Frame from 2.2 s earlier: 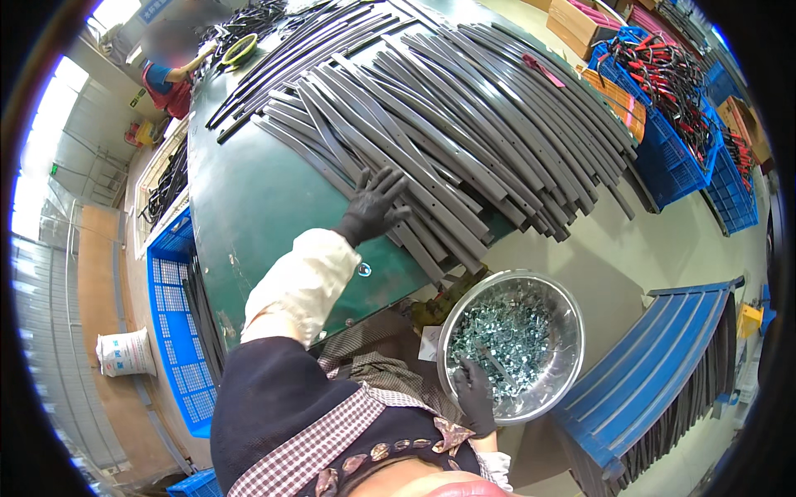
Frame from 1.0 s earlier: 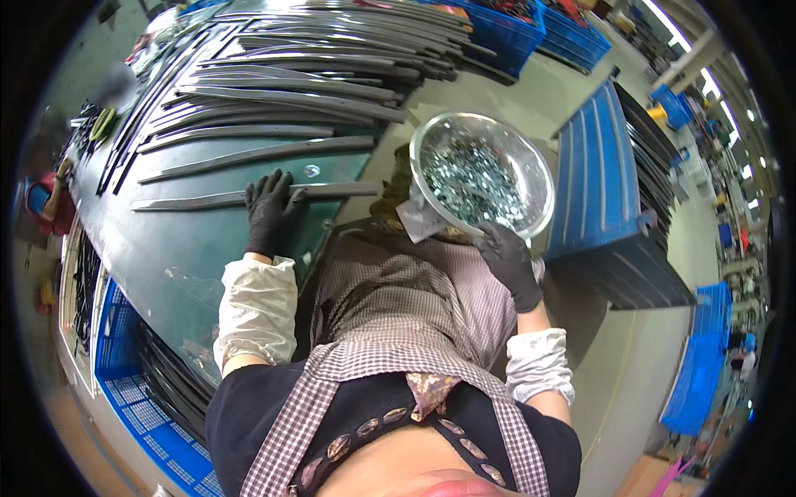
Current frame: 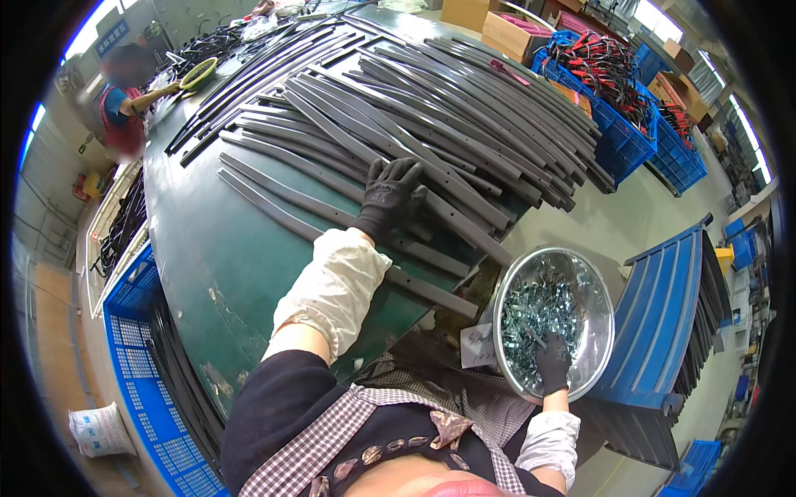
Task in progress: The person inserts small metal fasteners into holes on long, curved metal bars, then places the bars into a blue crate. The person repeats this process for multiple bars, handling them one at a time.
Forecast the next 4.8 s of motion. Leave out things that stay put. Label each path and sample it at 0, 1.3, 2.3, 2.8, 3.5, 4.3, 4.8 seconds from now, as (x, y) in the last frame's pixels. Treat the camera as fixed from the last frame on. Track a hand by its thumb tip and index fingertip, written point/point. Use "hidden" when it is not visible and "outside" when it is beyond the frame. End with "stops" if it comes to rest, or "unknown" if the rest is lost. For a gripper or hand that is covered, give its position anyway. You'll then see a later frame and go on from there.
long curved dark metal bar: (326, 240) (330, 272) (343, 284) (354, 287) (351, 309) stops
long curved dark metal bar: (343, 220) (343, 259) (362, 254) stops
long curved dark metal bar: (332, 179) (338, 234) (348, 220) stops
long curved dark metal bar: (405, 181) (380, 188) stops
slim metal insertion tool: hidden hidden hidden (558, 367) (472, 395) (444, 381) (446, 378)
small silver metal fastener: hidden hidden hidden hidden (433, 402) (427, 391) (429, 371)
left hand: (421, 194)/(419, 168) (389, 273)/(378, 238) (401, 323)/(413, 307) (409, 322)/(421, 308) (407, 385)/(426, 370) (410, 381)/(433, 372) (404, 353)/(422, 339)
right hand: (543, 349)/(547, 333) (551, 341)/(556, 331) (564, 345)/(568, 338) (541, 368)/(540, 370) (447, 401)/(443, 401) (431, 404)/(438, 383) (449, 382)/(456, 364)

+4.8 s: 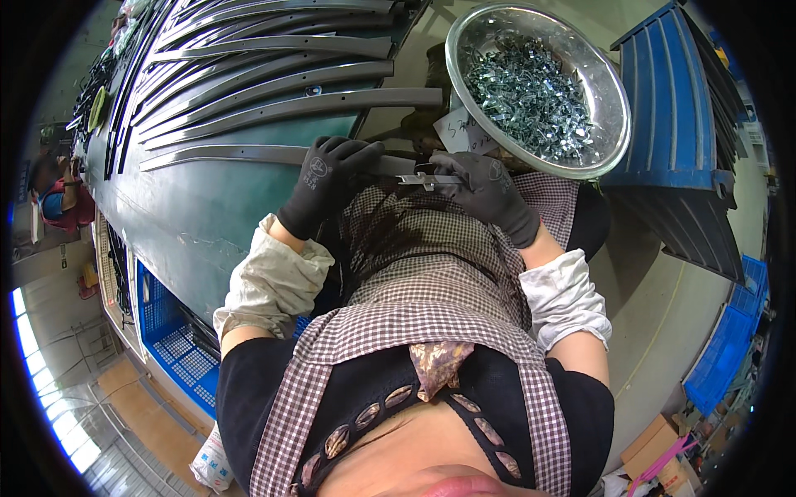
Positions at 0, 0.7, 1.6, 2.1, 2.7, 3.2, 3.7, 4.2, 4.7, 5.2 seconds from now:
long curved dark metal bar: (279, 154) (280, 156) (259, 155) (253, 188) (253, 213) stops
long curved dark metal bar: (291, 108) (291, 108) (291, 108) (291, 108) (282, 118) (282, 149) (281, 161) stops
slim metal insertion tool: (433, 180) (450, 190) hidden hidden hidden hidden hidden (426, 188) (423, 181) (455, 194)
small silver metal fastener: hidden hidden hidden hidden hidden hidden (420, 217) (422, 207) (396, 181) hidden
left hand: (372, 175)/(381, 147) (373, 176)/(384, 149) (385, 179)/(398, 149) (377, 209)/(382, 178) (345, 124)/(342, 96) (331, 156)/(327, 139) (414, 237)/(416, 221) (400, 226)/(416, 198) (380, 192)/(391, 163) (378, 188)/(391, 161)
right hand: (440, 184)/(435, 158) (467, 198)/(472, 198) (461, 187)/(469, 188) (557, 130)/(564, 111) (560, 112)/(570, 115) (561, 105)/(556, 121) (435, 230)/(429, 225) (427, 227)/(431, 208) (426, 195)/(429, 183) (470, 203)/(477, 204)

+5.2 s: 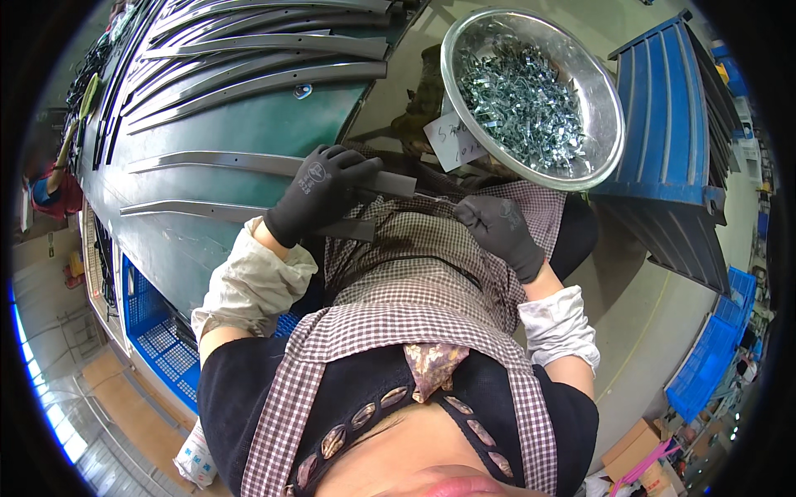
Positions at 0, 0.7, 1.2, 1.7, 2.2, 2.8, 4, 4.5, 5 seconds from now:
long curved dark metal bar: (272, 164) (239, 188) stops
long curved dark metal bar: (255, 86) (253, 87) (266, 136) (266, 143) (264, 144) (264, 144) (267, 144) (266, 147) (225, 177)
slim metal insertion tool: (442, 200) hidden hidden hidden (501, 125) (394, 243) (420, 163) (435, 190) hidden
small silver metal fastener: hidden hidden hidden hidden hidden (402, 209) (392, 153) hidden hidden
left hand: (365, 191)/(379, 164) (308, 99)/(309, 78) (327, 146)/(323, 132) (325, 155)/(320, 144) (389, 196)/(396, 168) (401, 222)/(388, 223) (365, 179)/(374, 150) (362, 180)/(375, 151) (315, 147)/(316, 127)
right hand: (457, 210)/(464, 211) (536, 141)/(545, 124) (534, 138)/(541, 120) (542, 138)/(541, 132) (476, 168)/(460, 163) (412, 242)/(406, 193) (430, 177)/(441, 171) (443, 195)/(452, 194) (521, 121)/(531, 108)

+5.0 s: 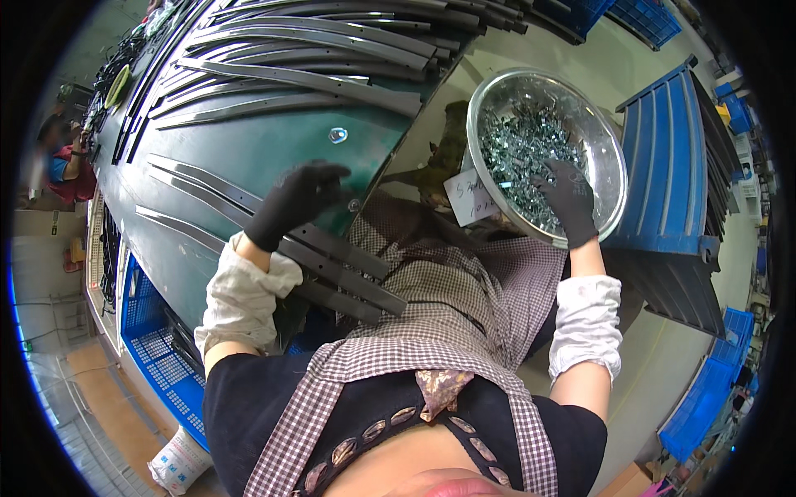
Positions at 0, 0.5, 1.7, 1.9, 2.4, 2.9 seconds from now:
long curved dark metal bar: (302, 78) (312, 122) (307, 176) stops
slim metal insertion tool: hidden hidden hidden hidden (447, 240) (430, 245)
left hand: (345, 192)/(347, 173) (354, 145)/(368, 123) (358, 205)/(361, 194) (375, 216)/(381, 201) (410, 278)/(424, 254) (397, 276)/(420, 256)
right hand: (533, 180)/(543, 168) (539, 175)/(548, 158) (581, 174)/(587, 170) (575, 177)/(580, 174) (436, 268)/(439, 273) (425, 289)/(427, 264)

